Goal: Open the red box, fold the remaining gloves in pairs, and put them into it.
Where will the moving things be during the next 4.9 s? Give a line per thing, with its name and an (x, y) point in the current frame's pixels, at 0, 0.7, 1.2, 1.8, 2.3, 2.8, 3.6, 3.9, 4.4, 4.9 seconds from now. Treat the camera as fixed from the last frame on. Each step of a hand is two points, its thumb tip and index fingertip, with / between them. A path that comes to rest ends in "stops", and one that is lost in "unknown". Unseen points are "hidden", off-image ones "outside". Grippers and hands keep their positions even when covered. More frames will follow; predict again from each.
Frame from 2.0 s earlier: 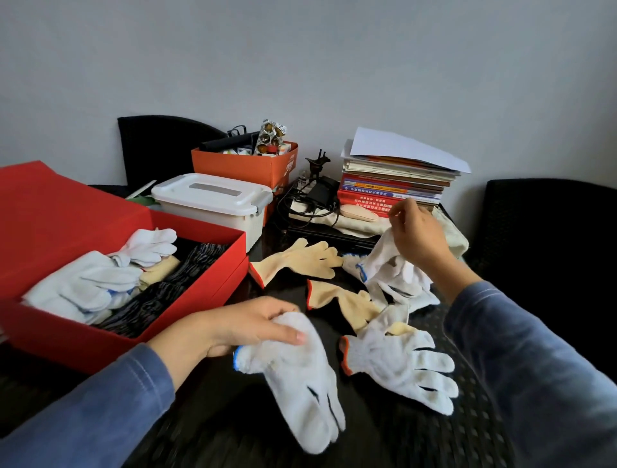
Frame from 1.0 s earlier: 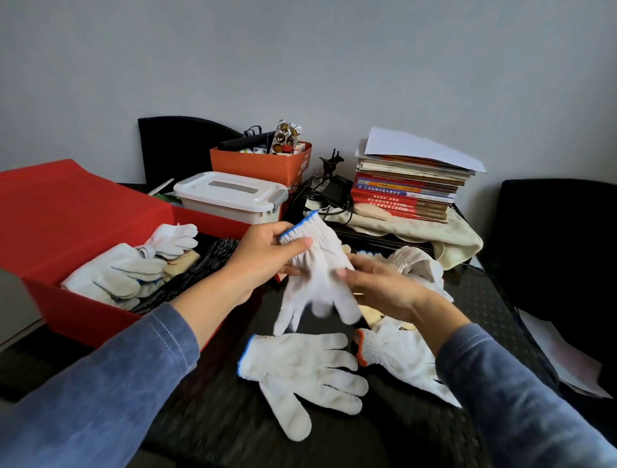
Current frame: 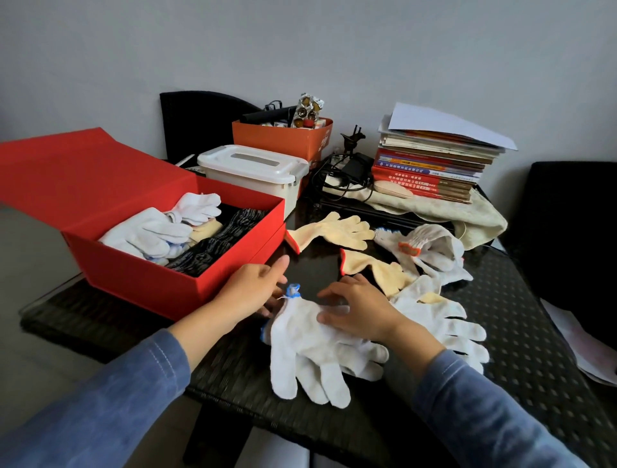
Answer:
white glove with blue cuff: (313, 371) (313, 371) (313, 371) (324, 352) (322, 357) (319, 344) (312, 333) (313, 342) (306, 324) (299, 323)
white glove with blue cuff: (313, 340) (332, 309) (321, 332) (327, 335) (327, 339) (322, 328) (317, 323) (313, 329) (307, 322) (301, 322)
left hand: (297, 267)/(285, 285) (295, 282)/(301, 285) (281, 308)/(280, 304) (300, 340)/(305, 335) (302, 342)/(307, 336) (300, 341)/(309, 337) (282, 357)/(308, 334) (323, 367)/(327, 305) (297, 327)/(291, 294) (279, 336)/(296, 317)
right hand: (316, 312)/(315, 292) (354, 300)/(344, 294) (347, 313)/(348, 299) (315, 391)/(317, 382) (312, 415)/(313, 394) (324, 352)/(322, 348) (316, 356)/(321, 351) (315, 365)/(323, 360) (311, 322)/(328, 296) (300, 342)/(303, 323)

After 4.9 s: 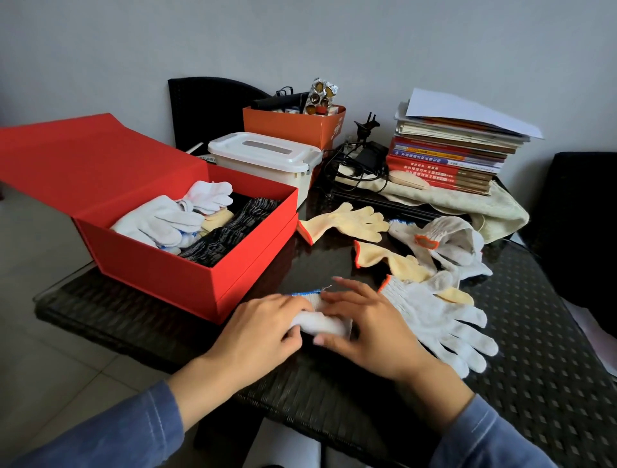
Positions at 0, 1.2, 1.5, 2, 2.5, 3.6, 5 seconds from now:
white glove with blue cuff: (316, 317) (252, 212) stops
white glove with blue cuff: (316, 315) (252, 213) stops
white glove with orange cuff: (436, 320) (436, 320) (436, 320) (430, 318) (421, 333) (385, 385) (385, 385)
white glove with orange cuff: (449, 240) (449, 240) (449, 240) (449, 240) (449, 240) (460, 201) (440, 302)
left hand: (295, 329)/(312, 310) (240, 212)/(224, 198) (299, 184)/(299, 178) (399, 283)/(398, 277) (388, 322)/(382, 315) (382, 274)/(393, 255) (374, 309)/(399, 304)
right hand: (316, 335)/(318, 316) (311, 200)/(304, 194) (349, 229)/(342, 224) (423, 315)/(430, 289) (425, 332)/(420, 291) (484, 170)/(478, 174) (503, 282)/(471, 282)

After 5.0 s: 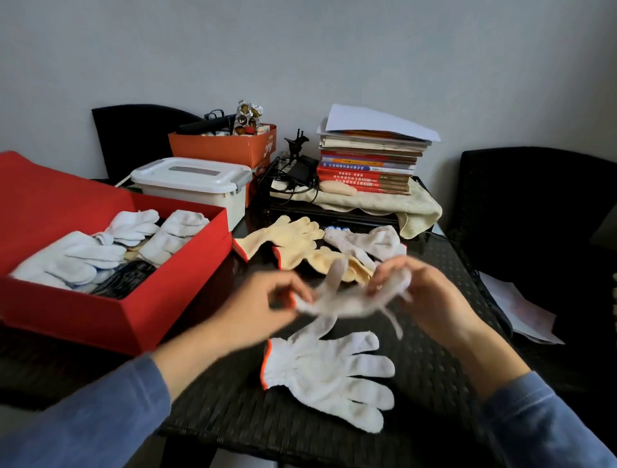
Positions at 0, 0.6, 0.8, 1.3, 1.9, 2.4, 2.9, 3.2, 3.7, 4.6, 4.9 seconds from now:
white glove with orange cuff: (326, 373) (326, 373) (326, 373) (326, 373) (309, 377) (317, 361) (307, 361) (297, 338) (291, 330) (129, 255) (133, 273)
white glove with orange cuff: (352, 297) (338, 366) (332, 373) (323, 369) (311, 364) (321, 348) (305, 349) (296, 337) (290, 328) (130, 259) (134, 277)
left hand: (295, 314)/(311, 305) (276, 348)/(298, 350) (272, 373)/(289, 374) (261, 343)/(285, 355) (272, 348)/(292, 335) (266, 385)/(301, 359) (279, 380)/(289, 357) (291, 336)/(258, 351) (279, 345)/(281, 321) (108, 243)/(93, 239) (115, 268)/(97, 257)
right hand: (394, 271)/(373, 275) (336, 327)/(336, 311) (331, 321)/(329, 303) (308, 327)/(307, 316) (321, 370)/(309, 364) (320, 413)/(300, 361) (309, 375)/(295, 358) (315, 345)/(322, 296) (309, 370)/(285, 332) (112, 222)/(128, 211) (126, 253)/(137, 243)

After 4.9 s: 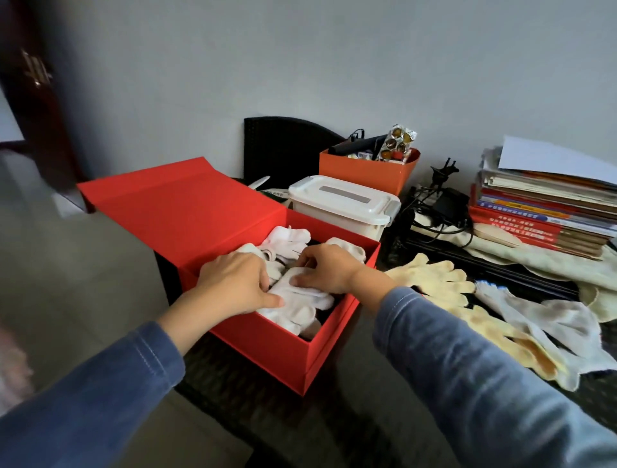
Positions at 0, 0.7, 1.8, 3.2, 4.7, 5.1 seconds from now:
white glove with blue cuff: (540, 320) (540, 320) (584, 332) (458, 383) stops
white glove with red cuff: (580, 361) (580, 361) hidden outside outside outside
white glove with red cuff: hidden hidden hidden outside outside (616, 455)
left hand: (288, 295)/(272, 279) (336, 293)/(337, 275) (512, 371)/(492, 296) (420, 307)/(411, 299) (544, 330)/(547, 368) (530, 379)/(533, 375)
right hand: (292, 278)/(299, 267) (439, 291)/(428, 272) (592, 299)/(578, 305) (601, 284)/(586, 291) (608, 366)/(601, 375) (601, 422)/(583, 413)

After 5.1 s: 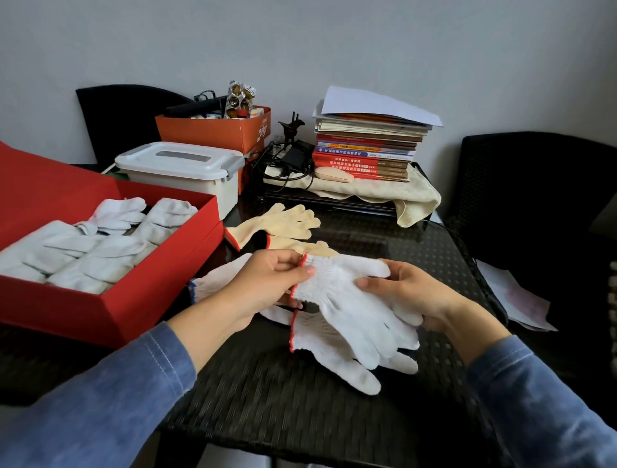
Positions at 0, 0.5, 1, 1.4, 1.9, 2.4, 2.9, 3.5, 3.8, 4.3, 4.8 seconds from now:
white glove with red cuff: (337, 349) (337, 349) (337, 349) (337, 349) (344, 353) (342, 356) (345, 350) (331, 334) (321, 338) (218, 303) (79, 191)
white glove with red cuff: (355, 301) (370, 270) (344, 331) (340, 326) (346, 332) (342, 341) (343, 333) (330, 328) (322, 332) (236, 305) (91, 199)
left hand: (312, 270)/(316, 267) (313, 286)/(330, 285) (296, 317)/(318, 323) (293, 321)/(310, 325) (300, 347)/(308, 342) (310, 378)/(333, 362) (337, 352)/(343, 326) (323, 354)/(328, 331) (309, 322)/(315, 311) (237, 284)/(231, 262) (86, 196)/(76, 185)
right hand: (354, 284)/(355, 284) (406, 265)/(394, 255) (347, 334)/(350, 324) (354, 370)/(349, 355) (362, 382)/(356, 378) (353, 344)/(351, 327) (356, 374)/(354, 344) (335, 325)/(335, 297) (328, 361)/(322, 318) (255, 265)/(253, 261) (119, 187)/(131, 168)

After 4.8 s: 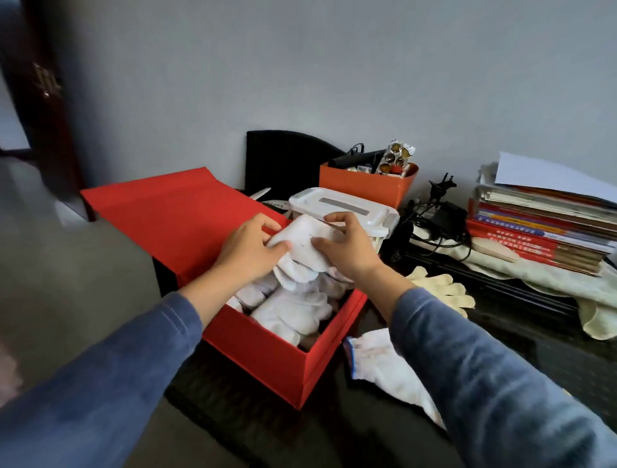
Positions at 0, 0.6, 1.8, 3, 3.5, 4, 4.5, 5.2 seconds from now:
white glove with red cuff: (305, 246) (296, 252) stops
white glove with red cuff: (305, 251) (296, 255) stops
yellow glove with red cuff: (440, 290) (440, 290) (442, 294) outside stops
yellow glove with red cuff: hidden hidden (576, 420) outside outside outside (591, 460) outside
left hand: (289, 242)/(282, 230) (285, 267)/(292, 244) (405, 310)/(406, 292) outside/(596, 369) outside (498, 374)/(499, 405) (554, 389)/(569, 381) (518, 435)/(532, 440)
right hand: (313, 238)/(325, 221) (306, 240)/(306, 231) (515, 396)/(505, 389) outside outside outside/(596, 422) outside outside

